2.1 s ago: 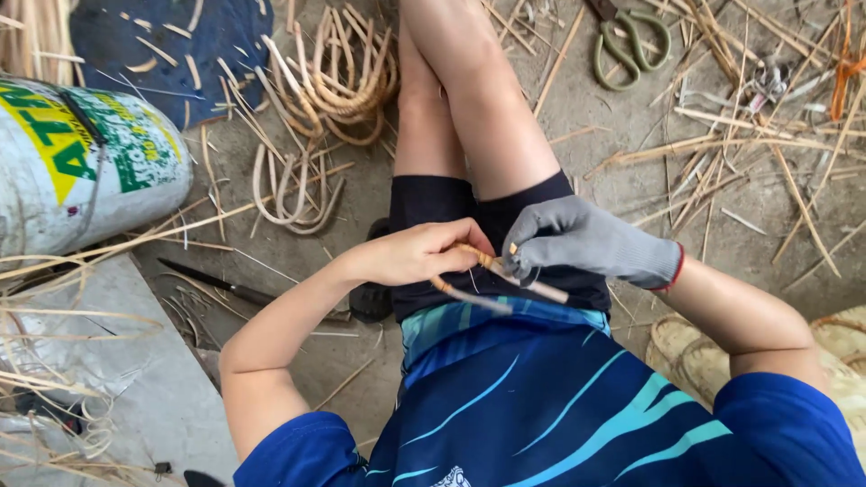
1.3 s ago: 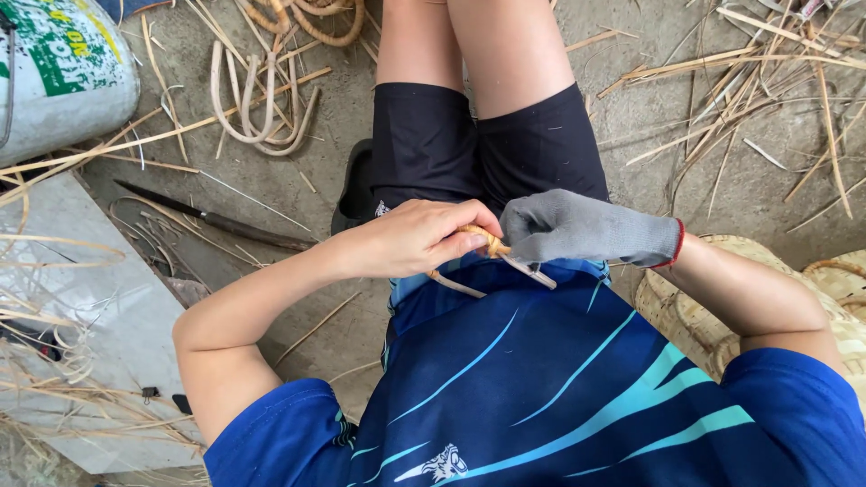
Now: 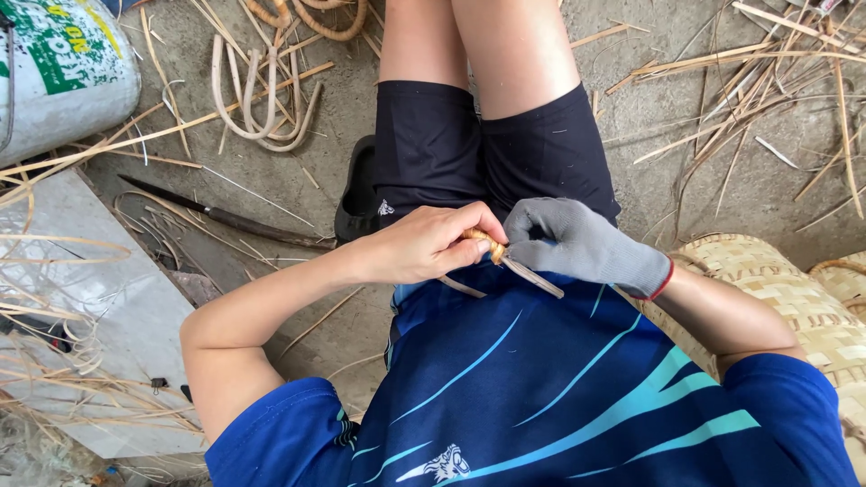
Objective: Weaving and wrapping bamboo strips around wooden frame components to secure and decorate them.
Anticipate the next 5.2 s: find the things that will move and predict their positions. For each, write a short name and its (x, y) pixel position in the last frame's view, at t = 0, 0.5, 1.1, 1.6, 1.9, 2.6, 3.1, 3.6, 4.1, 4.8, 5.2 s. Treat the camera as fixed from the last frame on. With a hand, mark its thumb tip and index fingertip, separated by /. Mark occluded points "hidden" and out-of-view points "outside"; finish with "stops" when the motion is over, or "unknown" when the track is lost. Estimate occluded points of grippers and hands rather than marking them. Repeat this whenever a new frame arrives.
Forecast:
left hand: (485, 248)/(496, 239) (481, 241)/(489, 235) (487, 250)/(494, 244) (487, 247)/(493, 238) (492, 246)/(498, 238) (495, 252)/(502, 243) (497, 250)/(505, 243) (494, 255)/(503, 253) (497, 252)/(502, 252) (500, 250)/(505, 247) (500, 253)/(509, 251)
right hand: (513, 253)/(519, 253) (519, 252)/(528, 254) (513, 253)/(518, 250) (516, 258)/(526, 250) (511, 248)/(507, 252) (513, 262)/(533, 253) (517, 266)/(517, 271) (519, 278)/(506, 265) (517, 269)/(510, 262) (521, 270)/(521, 260) (521, 269)/(512, 259)

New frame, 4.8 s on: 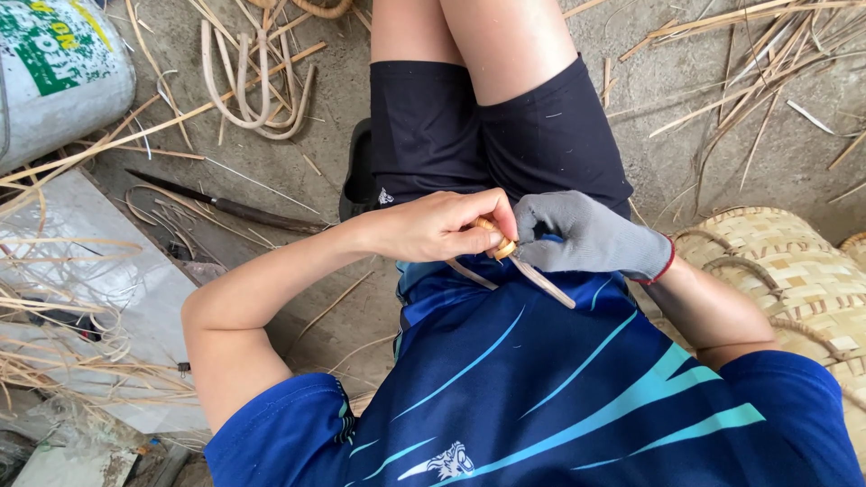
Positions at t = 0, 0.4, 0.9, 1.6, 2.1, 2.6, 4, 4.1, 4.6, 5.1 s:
left hand: (500, 241)/(506, 238) (501, 244)/(511, 242) (496, 253)/(508, 247) (498, 230)/(504, 229) (498, 237)/(506, 237) (496, 228)/(504, 228) (490, 219)/(501, 221) (493, 223)/(503, 224) (496, 229)/(508, 219) (491, 232)/(504, 227)
right hand: (524, 260)/(524, 250) (525, 258)/(516, 248) (527, 265)/(512, 251) (526, 244)/(535, 240) (522, 249)/(521, 241) (516, 245)/(522, 242) (513, 244)/(508, 221) (513, 245)/(512, 233) (520, 226)/(518, 221) (511, 233)/(506, 223)

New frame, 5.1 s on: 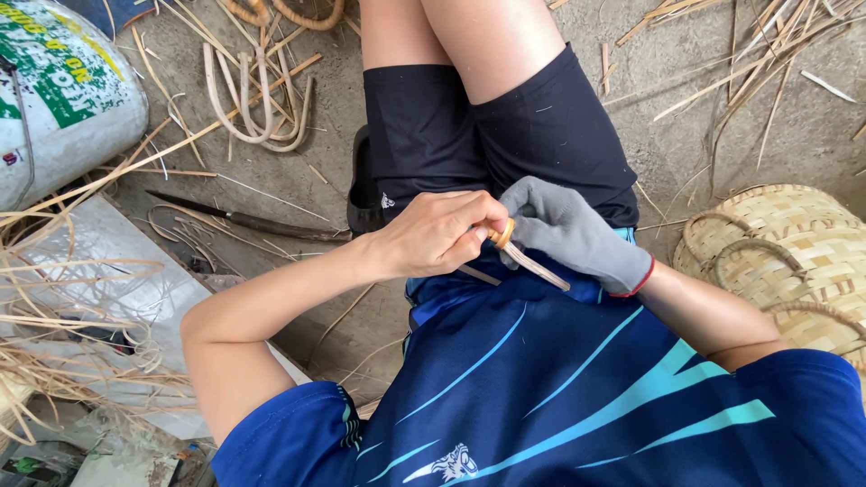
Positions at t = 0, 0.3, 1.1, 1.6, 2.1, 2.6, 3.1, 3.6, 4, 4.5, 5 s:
U-shaped wooden handle wrapped with bamboo strip: (501, 234) (502, 231) (516, 34) (496, 43) (518, 27) (487, 18) (459, 5) (482, 56) (483, 82) (524, 49) (549, 59)
left hand: (482, 229)/(495, 223) (499, 233)/(490, 223) (521, 51)/(492, 27) (510, 48)/(498, 30) (528, 28)/(515, 15) (490, 22)/outside (431, 11)/outside (454, 60)/(472, 46) (458, 102)/(510, 63) (520, 79)/(522, 36) (546, 95)/(547, 41)
right hand: (505, 228)/(501, 218) (505, 221)/(502, 223) (538, 89)/(558, 6) outside/(530, 12) (544, 5)/(504, 1) outside/(526, 1) (521, 57)/(535, 44) (501, 21)/(484, 6) (514, 67)/(469, 27) (533, 70)/(529, 78) (552, 87)/(544, 92)

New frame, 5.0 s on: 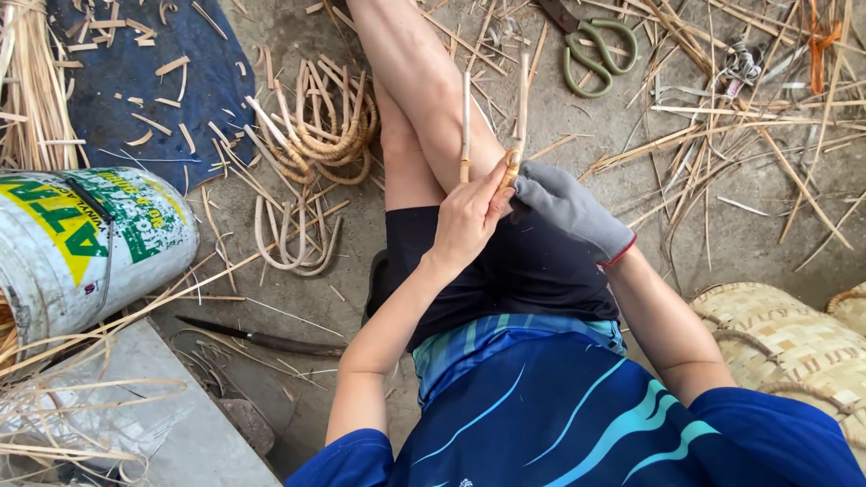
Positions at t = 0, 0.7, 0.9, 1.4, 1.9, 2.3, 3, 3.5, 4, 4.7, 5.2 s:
U-shaped wooden handle wrapped with bamboo strip: (509, 168) (511, 161) (503, 160) (461, 163) (460, 157) (466, 172) (485, 175) (492, 167) (496, 172) (492, 154) (460, 142)
left hand: (511, 191)/(505, 157) (506, 180)/(507, 155) (499, 175)/(498, 154) (452, 181)/(458, 161) (450, 183)/(460, 168) (463, 197)/(462, 172) (487, 203)/(480, 159) (488, 182)/(490, 158) (492, 187)/(492, 163) (483, 170)/(482, 152) (454, 163)/(454, 137)
right hand: (513, 185)/(509, 190) (516, 175)/(500, 175) (515, 171)/(506, 180) (467, 187)/(471, 163) (461, 187)/(465, 172) (490, 185)/(490, 183) (495, 196)/(494, 201) (498, 180)/(492, 190) (505, 184)/(496, 189) (495, 175)/(489, 181) (489, 150)/(483, 157)

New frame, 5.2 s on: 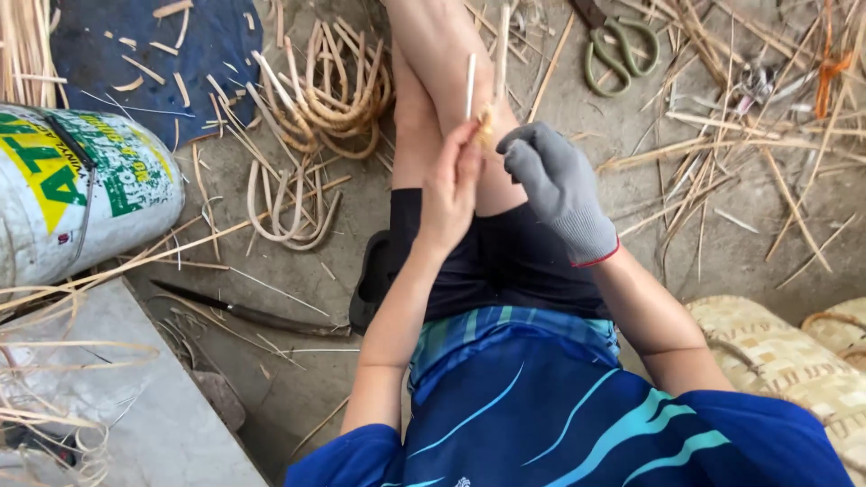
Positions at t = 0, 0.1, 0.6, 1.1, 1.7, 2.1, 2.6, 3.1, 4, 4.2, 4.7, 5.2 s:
U-shaped wooden handle wrapped with bamboo strip: (486, 127) (493, 135) (488, 145) (475, 149) (464, 163) (446, 161) (451, 141) (457, 135) (479, 122) (484, 125) (478, 123) (485, 108)
left hand: (477, 148)/(479, 122) (483, 152)/(483, 124) (484, 155)/(492, 146) (469, 146)/(478, 150) (456, 152)/(455, 157) (476, 165)/(463, 158) (451, 122)/(465, 122) (452, 108)/(471, 104) (469, 127)/(477, 104) (473, 130)/(483, 107) (464, 126)/(475, 107) (470, 116)/(481, 98)
right hand: (519, 138)/(509, 145) (497, 151)/(507, 146) (488, 164)/(482, 182) (490, 177)/(483, 193) (470, 152)/(485, 104) (481, 199)/(507, 199) (482, 129)/(496, 118) (488, 107)/(478, 82) (482, 135)/(484, 141) (487, 147)/(480, 168) (478, 140)/(472, 156) (496, 142)/(514, 130)

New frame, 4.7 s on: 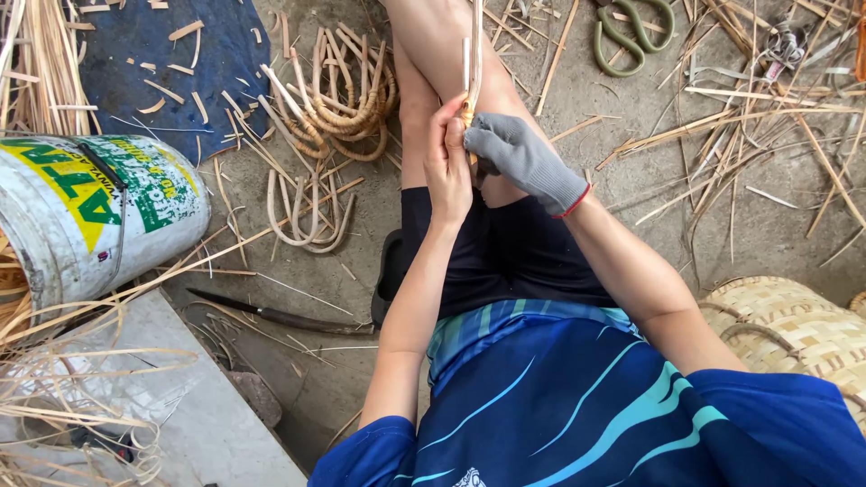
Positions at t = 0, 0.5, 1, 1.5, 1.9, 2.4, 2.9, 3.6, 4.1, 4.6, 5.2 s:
U-shaped wooden handle wrapped with bamboo strip: (468, 119) (476, 103) (462, 105) (473, 109) (447, 125) (465, 125) (465, 166) (474, 292) (493, 140) (504, 137) (492, 238)
left hand: (455, 123)/(466, 103) (461, 112)/(472, 93) (455, 110)/(462, 89) (464, 108)/(474, 96) (429, 119)/(440, 99) (455, 136)/(457, 121) (428, 89)/(467, 73) (437, 196)/(458, 263) (508, 180)/(488, 114) (492, 147)/(513, 113) (478, 208)/(494, 226)
right hand: (468, 136)/(464, 152) (488, 137)/(507, 123) (467, 129)/(478, 125) (463, 156)/(470, 151) (457, 171)/(475, 146) (462, 158)/(464, 168) (475, 189)/(485, 190) (492, 335)/(536, 317) (532, 143)/(505, 130) (513, 173)/(525, 175) (522, 251)/(523, 260)

